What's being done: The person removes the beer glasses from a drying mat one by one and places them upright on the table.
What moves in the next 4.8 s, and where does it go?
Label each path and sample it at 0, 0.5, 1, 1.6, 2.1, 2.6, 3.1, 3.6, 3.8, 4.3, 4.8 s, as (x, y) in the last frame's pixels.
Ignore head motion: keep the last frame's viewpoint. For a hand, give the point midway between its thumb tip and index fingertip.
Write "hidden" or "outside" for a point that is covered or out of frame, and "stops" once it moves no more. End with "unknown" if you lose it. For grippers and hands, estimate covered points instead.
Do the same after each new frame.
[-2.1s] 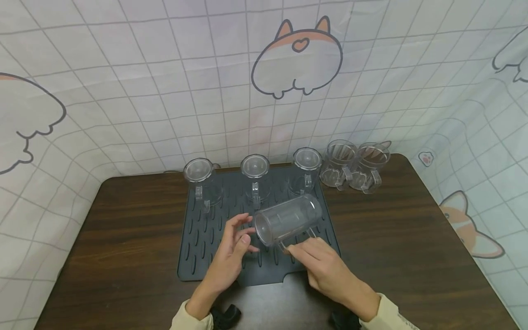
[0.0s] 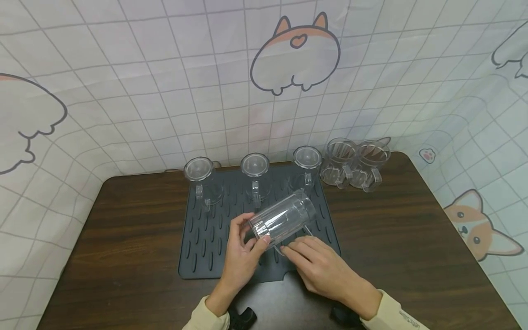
clear beer mug with handle: (282, 216) (280, 215) (279, 211) (282, 206) (282, 205) (282, 206) (281, 208) (287, 206) (292, 205) (310, 196) (333, 189)
left hand: (260, 222) (258, 220) (255, 216) (258, 213) (259, 211) (260, 211) (258, 210) (258, 209) (252, 210) (234, 218) (217, 230)
right hand: (285, 249) (290, 243) (313, 221) (308, 218) (306, 217) (305, 217) (303, 220) (311, 218) (317, 218) (335, 212) (354, 206)

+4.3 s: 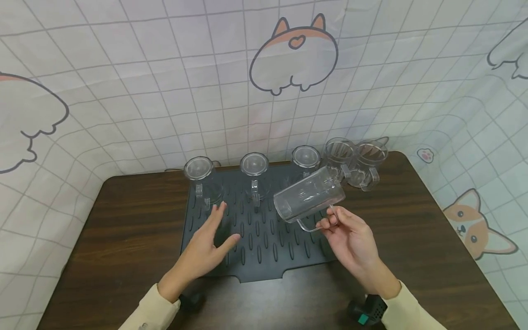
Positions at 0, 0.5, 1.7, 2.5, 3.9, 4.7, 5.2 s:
clear beer mug with handle: (309, 194) (329, 186) (405, 157) (441, 147) (420, 154) (403, 159) (395, 162)
left hand: (233, 216) (217, 229) (197, 241) unknown
right hand: (333, 210) (352, 204) (431, 185) (461, 174) (432, 171) (413, 173) (404, 174)

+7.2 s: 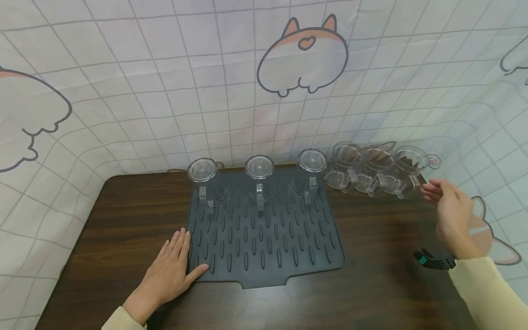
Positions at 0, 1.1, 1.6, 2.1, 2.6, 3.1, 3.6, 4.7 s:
right hand: (429, 178) (395, 174) (352, 184) (310, 193) (274, 198) (247, 201) (229, 200) (215, 189)

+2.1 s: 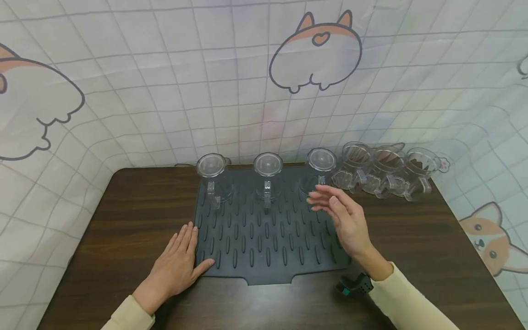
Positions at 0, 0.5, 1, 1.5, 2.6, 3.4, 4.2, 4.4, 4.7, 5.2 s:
right hand: (320, 192) (282, 196) (256, 198) (237, 197) (223, 185) (214, 187) (207, 189) (208, 189) (210, 189) (211, 193)

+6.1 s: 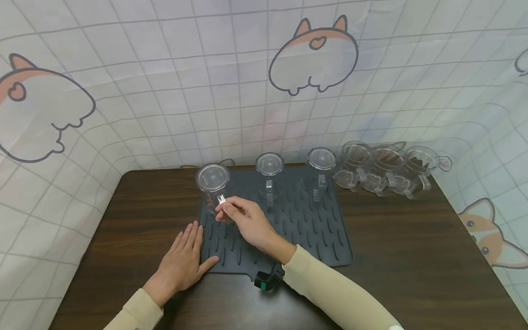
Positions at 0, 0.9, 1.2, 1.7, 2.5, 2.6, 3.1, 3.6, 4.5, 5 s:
clear beer mug with handle: (218, 191) (218, 209) (228, 216) (243, 220) (271, 220) (274, 220) (285, 215) (292, 212) (298, 205) (297, 208)
right hand: (221, 207) (235, 224) (247, 228) (262, 233) (286, 238) (289, 238) (296, 243) stops

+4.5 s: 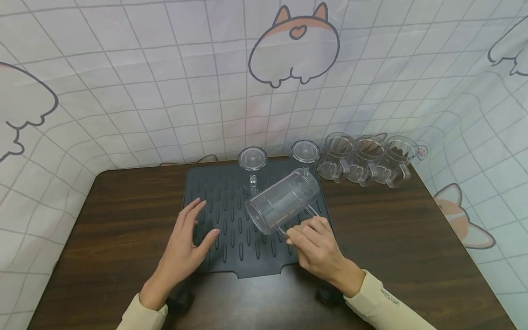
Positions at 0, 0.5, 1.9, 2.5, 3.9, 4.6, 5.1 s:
left hand: (214, 215) (232, 213) (259, 217) (258, 218) (255, 213) (258, 213) (262, 212)
right hand: (285, 234) (283, 236) (277, 242) (277, 240) (319, 203) (308, 209) (309, 209)

